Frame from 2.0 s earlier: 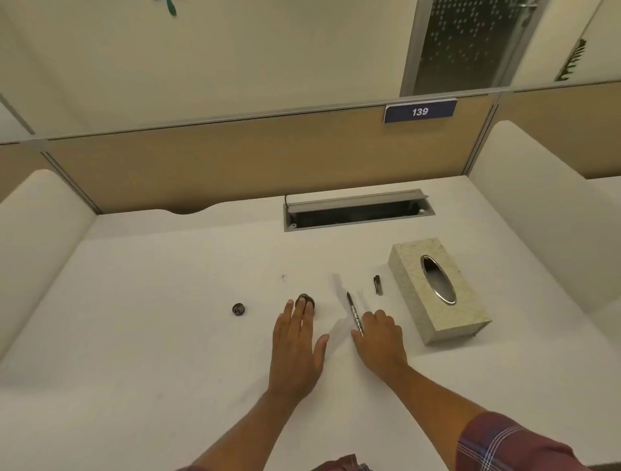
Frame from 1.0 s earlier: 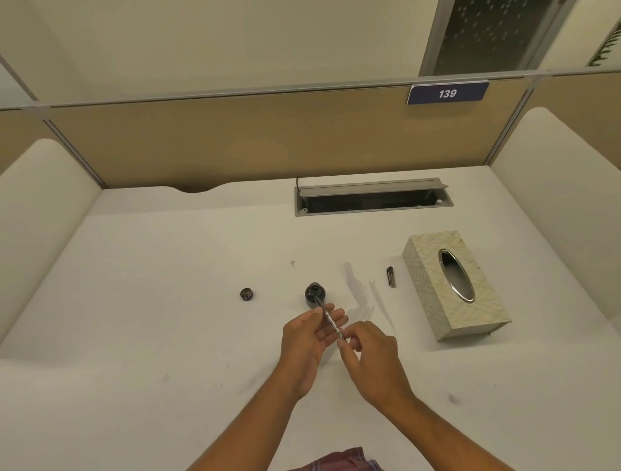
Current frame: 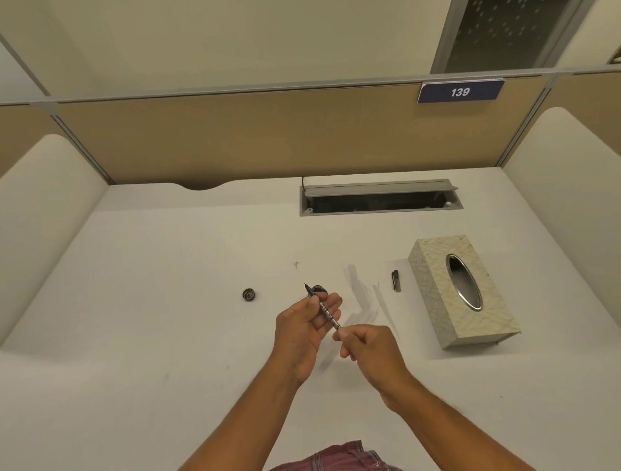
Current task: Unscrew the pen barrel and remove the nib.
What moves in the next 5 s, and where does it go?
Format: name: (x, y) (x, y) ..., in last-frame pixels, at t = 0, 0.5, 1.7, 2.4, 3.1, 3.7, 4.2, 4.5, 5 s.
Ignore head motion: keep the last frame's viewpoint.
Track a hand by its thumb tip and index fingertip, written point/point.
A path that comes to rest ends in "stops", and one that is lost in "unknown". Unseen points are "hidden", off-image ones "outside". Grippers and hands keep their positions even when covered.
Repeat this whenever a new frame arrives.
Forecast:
silver patterned pen barrel: (332, 321) (336, 324) (342, 322) (339, 319) (339, 326) (338, 321) (355, 329) (384, 318) (388, 314)
left hand: (315, 301)/(327, 299) (315, 300)/(326, 296) (319, 297)/(331, 294) (319, 296)/(331, 293) (319, 296)/(331, 293) (318, 297)/(330, 294) (301, 289)/(310, 285) (308, 299)/(319, 297) (310, 302)/(320, 299)
right hand: (340, 328)/(332, 339) (350, 322)/(336, 334) (350, 316)/(340, 322) (346, 316)/(345, 319) (350, 319)/(346, 318) (344, 323)/(340, 328) (357, 338)/(361, 339) (385, 324)/(387, 329) (389, 319)/(394, 323)

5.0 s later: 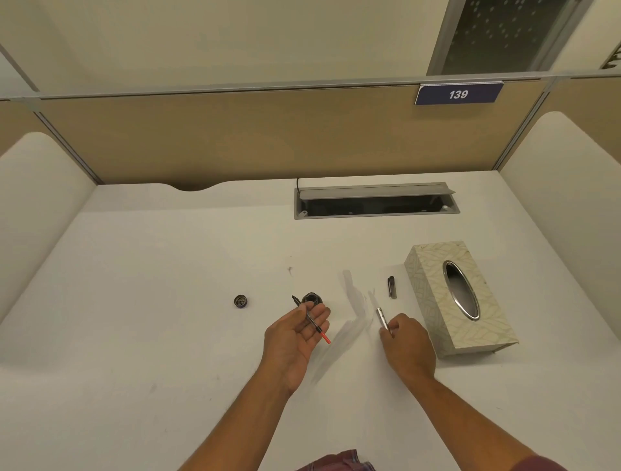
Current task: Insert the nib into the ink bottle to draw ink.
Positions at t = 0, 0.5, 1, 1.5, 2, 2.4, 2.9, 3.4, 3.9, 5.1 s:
silver patterned pen barrel: (384, 322) (373, 331) stops
black pen nib section with red-tipped converter: (310, 320) (313, 319) (323, 328) (326, 304) (318, 291) stops
left hand: (304, 311)/(315, 307) (306, 311)/(317, 308) (310, 316)/(322, 313) (301, 313)/(303, 309) (316, 303)/(315, 288) (317, 303)/(313, 288) (314, 295)/(317, 290) stops
right hand: (385, 328)/(390, 332) (355, 325)/(354, 336) (338, 334)/(327, 346) (344, 315)/(341, 316) (331, 291)/(328, 294) (325, 289)/(325, 292) (318, 278)/(319, 277) (319, 291)/(331, 291) (316, 290)/(326, 290) (329, 302)/(325, 289)

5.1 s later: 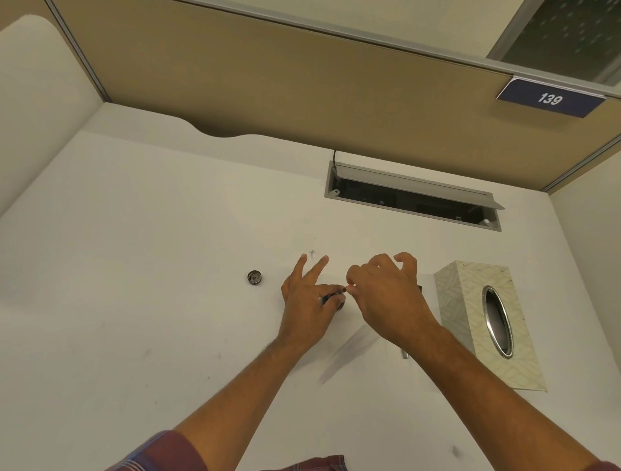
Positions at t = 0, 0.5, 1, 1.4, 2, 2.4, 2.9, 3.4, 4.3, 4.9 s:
black pen nib section with red-tipped converter: (343, 290) (343, 292) (342, 292) (342, 291) (342, 291) (342, 291) (341, 291) (348, 294) (356, 314) (398, 306)
left hand: (339, 291)/(342, 287) (340, 292)/(343, 289) (340, 293)/(343, 290) (340, 291)/(343, 288) (339, 292)/(343, 289) (339, 291)/(343, 288) (339, 291)/(343, 287) (317, 299)/(317, 282) (318, 312)/(317, 291) (341, 305)/(342, 285)
right hand: (356, 304)/(356, 290) (356, 305)/(358, 293) (357, 309)/(359, 294) (353, 305)/(356, 290) (357, 306)/(358, 294) (350, 299)/(355, 290) (344, 287)/(343, 279) (357, 288)/(354, 290) (372, 319)/(366, 319) (409, 330)/(408, 327)

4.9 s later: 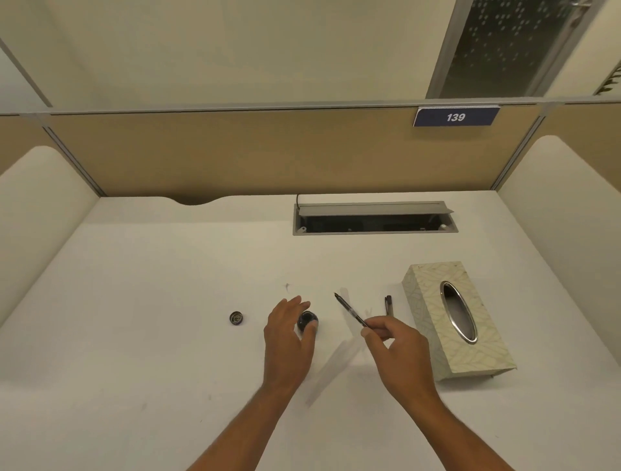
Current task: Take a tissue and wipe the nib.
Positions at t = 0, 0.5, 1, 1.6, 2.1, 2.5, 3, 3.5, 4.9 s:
black pen nib section with red-tipped converter: (351, 311) (455, 300) (515, 302) (509, 301) (510, 301) (506, 302) (470, 300) (407, 317) (370, 323)
white tissue: hidden hidden hidden hidden hidden (464, 292) (429, 297) (389, 306) (335, 298)
left hand: (310, 323)/(308, 306) (411, 305)/(409, 288) (468, 305)/(465, 297) (454, 325)/(445, 321) (457, 316)/(449, 308) (457, 285)/(452, 282) (417, 288)/(426, 290) (375, 298)/(387, 296) (323, 293)/(327, 294)
right hand: (366, 331)/(362, 327) (472, 326)/(465, 322) (529, 328)/(514, 323) (522, 325)/(509, 320) (521, 326)/(510, 321) (517, 326)/(505, 321) (488, 328)/(475, 327) (422, 340)/(413, 348) (383, 342)/(375, 350)

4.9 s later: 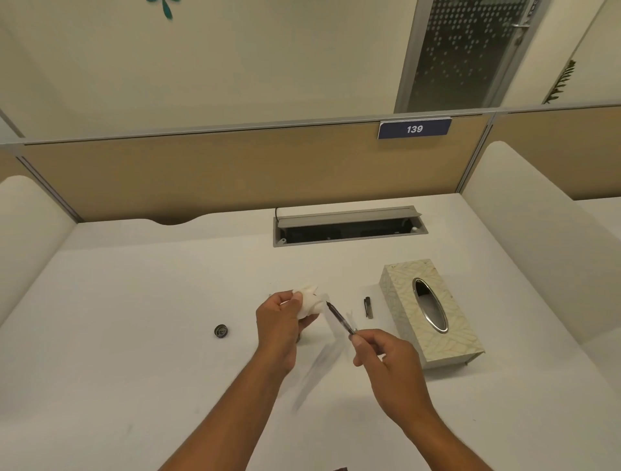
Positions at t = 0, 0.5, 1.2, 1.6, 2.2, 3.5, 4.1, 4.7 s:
black pen nib section with red-tipped converter: (342, 320) (333, 316) (332, 324) (329, 321) (333, 324) (323, 313) (328, 323) (331, 325)
left hand: (299, 297)/(303, 298) (299, 297)/(312, 294) (311, 304)/(304, 294) (306, 308)/(307, 290) (317, 309)/(316, 291) (314, 306)/(323, 295) (313, 304)/(328, 303) (309, 309)/(326, 309)
right hand: (354, 336)/(347, 344) (344, 328)/(340, 345) (344, 334)/(341, 353) (343, 332)/(335, 338) (342, 333)/(340, 351) (330, 326)/(330, 344) (334, 329)/(330, 347) (340, 333)/(345, 336)

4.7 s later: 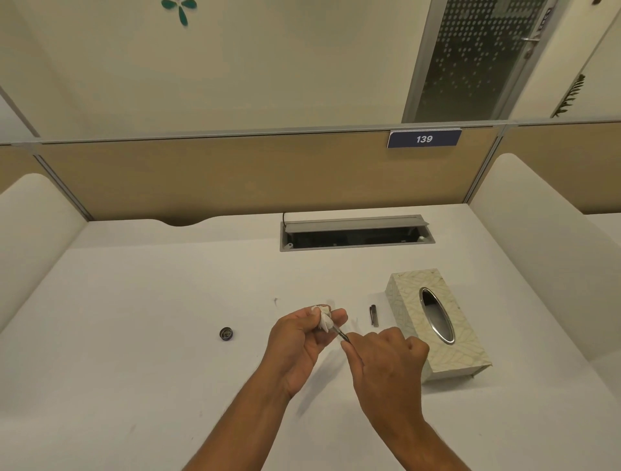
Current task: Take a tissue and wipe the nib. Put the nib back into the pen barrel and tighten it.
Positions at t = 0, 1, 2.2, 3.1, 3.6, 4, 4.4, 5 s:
black pen nib section with red-tipped converter: (340, 332) (341, 319) (387, 462) (417, 447) (403, 443) (425, 408) (390, 381) (360, 379)
white tissue: (324, 318) (320, 332) hidden hidden hidden hidden hidden hidden
left hand: (317, 315)/(334, 316) (317, 328)/(331, 313) (330, 338)/(334, 337) (355, 386)/(362, 381) (357, 390)/(365, 386) (351, 386)/(359, 381) (361, 386)/(367, 376) (352, 372)/(362, 366)
right hand: (348, 341)/(353, 344) (351, 334)/(346, 335) (378, 411)/(399, 424) (428, 440)/(429, 443) (399, 437)/(409, 440) (423, 385)/(421, 369) (416, 374)/(419, 366) (377, 390)/(376, 395)

